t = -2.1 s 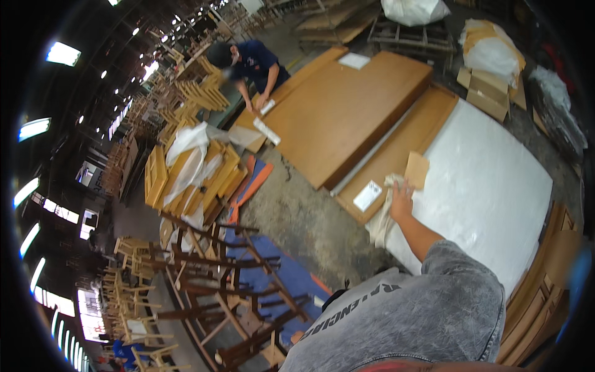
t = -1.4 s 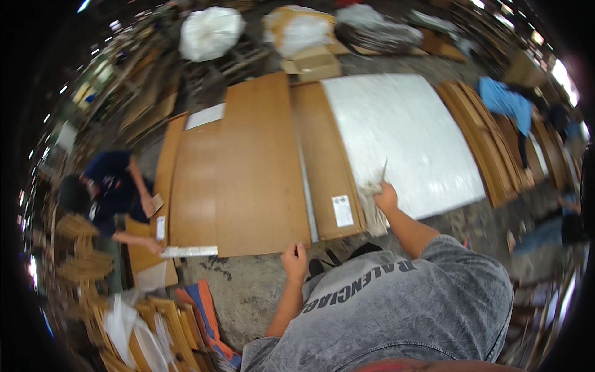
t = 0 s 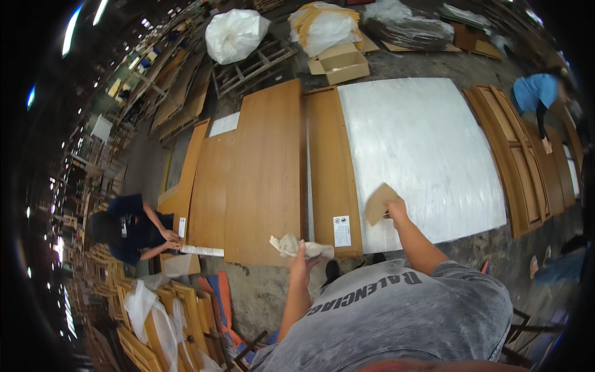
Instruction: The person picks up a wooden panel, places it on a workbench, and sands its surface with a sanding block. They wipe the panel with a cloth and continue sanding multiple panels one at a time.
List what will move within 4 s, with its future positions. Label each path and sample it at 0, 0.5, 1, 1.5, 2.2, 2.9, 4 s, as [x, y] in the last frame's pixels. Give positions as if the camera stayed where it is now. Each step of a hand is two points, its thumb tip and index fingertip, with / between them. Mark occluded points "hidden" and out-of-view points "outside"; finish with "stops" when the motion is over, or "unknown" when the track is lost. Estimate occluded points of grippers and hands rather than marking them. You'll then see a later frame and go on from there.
tan sandpaper sheet: [380, 203] [321, 237] [292, 243] [331, 229] [393, 227] [370, 256] [336, 268]
off-white cloth rag: [299, 247] [303, 231] [308, 242] [313, 221] [410, 226] [353, 255] [318, 256]
narrow rimmed wooden panel with label: [331, 169] [334, 161] [341, 168] [409, 200] [485, 162] [491, 151] [470, 157]
left hand: [302, 242]/[308, 241] [322, 236]/[320, 229] [290, 244]/[290, 235] [329, 227]/[330, 220] [394, 228]/[389, 223] [372, 256]/[363, 252] [331, 271]/[328, 266]
right hand: [383, 201]/[383, 199] [356, 215]/[367, 217] [372, 223]/[383, 226] [434, 273]/[441, 279] [488, 220]/[491, 224] [466, 177]/[477, 169] [387, 230]/[385, 227]

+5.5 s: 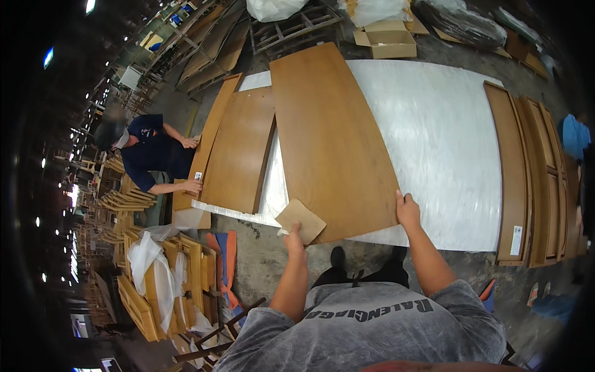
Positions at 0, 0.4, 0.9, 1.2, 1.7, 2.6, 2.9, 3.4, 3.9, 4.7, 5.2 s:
tan sandpaper sheet: [301, 220] [289, 219] [267, 204] [281, 169] [296, 136] [378, 149] [408, 146] [407, 132] [396, 155] [432, 240] [366, 216]
off-white cloth rag: [282, 232] [272, 230] [250, 207] [262, 169] hidden hidden [382, 165] [381, 160] [399, 171] [439, 198] [461, 208]
wide flat wooden panel: [331, 144] [328, 147] [341, 149] [345, 144] [342, 148] [415, 160] [436, 159] [442, 154] [444, 155] [438, 149] [438, 149]
left hand: [297, 220]/[295, 218] [286, 219]/[282, 218] [262, 199]/[256, 198] [274, 171]/[268, 168] [294, 129]/[294, 137] [378, 142]/[372, 148] [407, 141]/[399, 149] [409, 128]/[404, 139] [398, 151]/[397, 150] [428, 236]/[426, 208] [367, 212]/[364, 202]
right hand: [397, 189]/[403, 202] [383, 210]/[388, 222] [372, 226]/[373, 234] [369, 181]/[372, 193] [376, 160]/[378, 175] [465, 176]/[457, 186] [488, 178]/[483, 190] [481, 240]/[469, 255] [482, 241]/[492, 251] [470, 206]/[455, 199] [473, 210]/[480, 200]

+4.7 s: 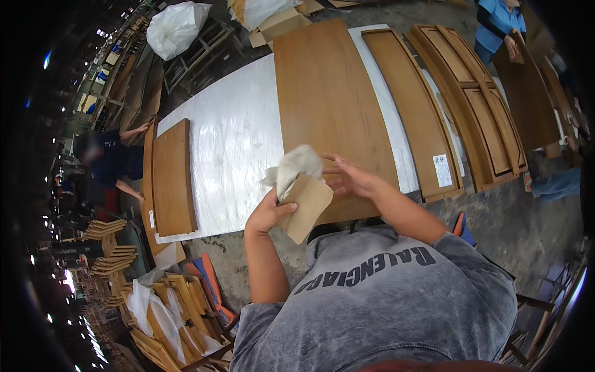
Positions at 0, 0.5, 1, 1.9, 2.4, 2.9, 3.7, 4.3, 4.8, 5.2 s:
tan sandpaper sheet: [305, 206] [261, 204] [314, 179] [319, 173] [322, 169] [322, 174] [327, 167] [324, 167] [327, 160] [329, 164]
off-white cloth rag: [296, 167] [347, 163] [350, 137] [360, 164] [322, 47] [311, 63] [280, 44] [293, 111] [313, 88] [342, 32]
left hand: [294, 205]/[291, 180] [259, 201]/[257, 193] [304, 177]/[303, 175] [311, 173]/[309, 172] [312, 171]/[308, 166] [313, 177]/[305, 165] [315, 171]/[308, 157] [311, 171]/[307, 160] [315, 163]/[313, 156] [316, 167]/[315, 162]
right hand: [332, 161]/[323, 160] [360, 161]/[368, 148] [352, 148]/[368, 130] [368, 170]/[379, 148] [315, 44]/[328, 29] [307, 65]/[302, 54] [268, 56]/[269, 48] [298, 112]/[285, 103] [313, 104]/[309, 89] [327, 36]/[333, 28]

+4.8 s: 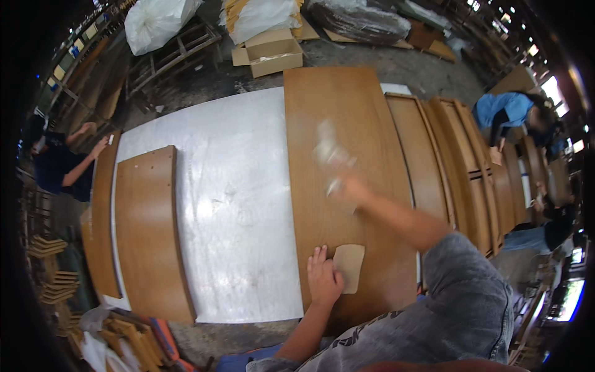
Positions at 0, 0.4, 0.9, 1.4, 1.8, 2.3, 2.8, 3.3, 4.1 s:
tan sandpaper sheet: [348, 268] [352, 276] [340, 288] [232, 311] [230, 308] [256, 290] [307, 283] [318, 285] [312, 283]
off-white cloth rag: [335, 163] [387, 96] [367, 136] [332, 216] [287, 272] [297, 293] [321, 299] [361, 268] [367, 160]
left hand: [331, 269]/[331, 261] [335, 276]/[334, 270] [329, 280]/[330, 277] [223, 310]/[217, 299] [223, 316]/[219, 307] [244, 296]/[242, 284] [295, 284]/[298, 277] [305, 289]/[305, 284] [299, 293]/[294, 290]
right hand: [332, 186]/[329, 163] [366, 96]/[375, 87] [372, 145]/[374, 138] [341, 229]/[343, 214] [305, 288]/[303, 272] [315, 312]/[313, 300] [334, 321]/[336, 308] [361, 286]/[372, 267] [364, 185]/[364, 168]

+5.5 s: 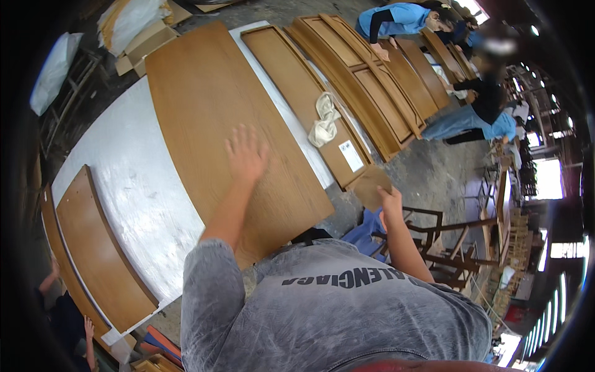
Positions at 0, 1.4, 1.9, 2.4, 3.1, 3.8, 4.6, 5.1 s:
tan sandpaper sheet: [371, 188] [374, 253] [377, 226] [381, 232] [389, 239] [379, 191] [293, 184] [306, 201]
left hand: [267, 144]/[253, 125] [234, 161]/[215, 147] [309, 204]/[287, 193] [287, 152]/[266, 137] [317, 179]/[303, 158] [314, 199]/[297, 184] [235, 211]/[218, 202] [235, 214]/[218, 204]
right hand: [377, 187]/[375, 181] [382, 252]/[382, 250] [383, 223]/[379, 220] [381, 253]/[380, 254] [395, 234]/[391, 231] [385, 185]/[380, 183] [288, 215]/[288, 180] [292, 226]/[293, 191]

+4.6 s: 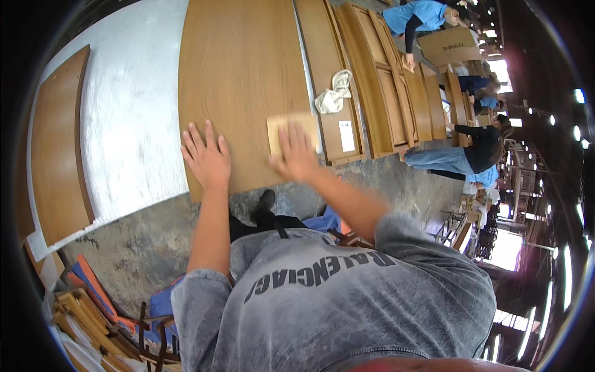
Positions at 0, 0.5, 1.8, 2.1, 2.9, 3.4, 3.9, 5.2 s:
tan sandpaper sheet: [291, 134] [297, 157] [295, 156] [294, 131] [285, 85] [275, 98] [270, 146] [303, 91]
right hand: [273, 163]/[287, 129] [272, 177]/[287, 142] [269, 147]/[281, 119] [265, 120]/[276, 92] [263, 73]/[274, 50] [254, 92]/[258, 67] [247, 144]/[236, 120] [288, 67]/[309, 54]

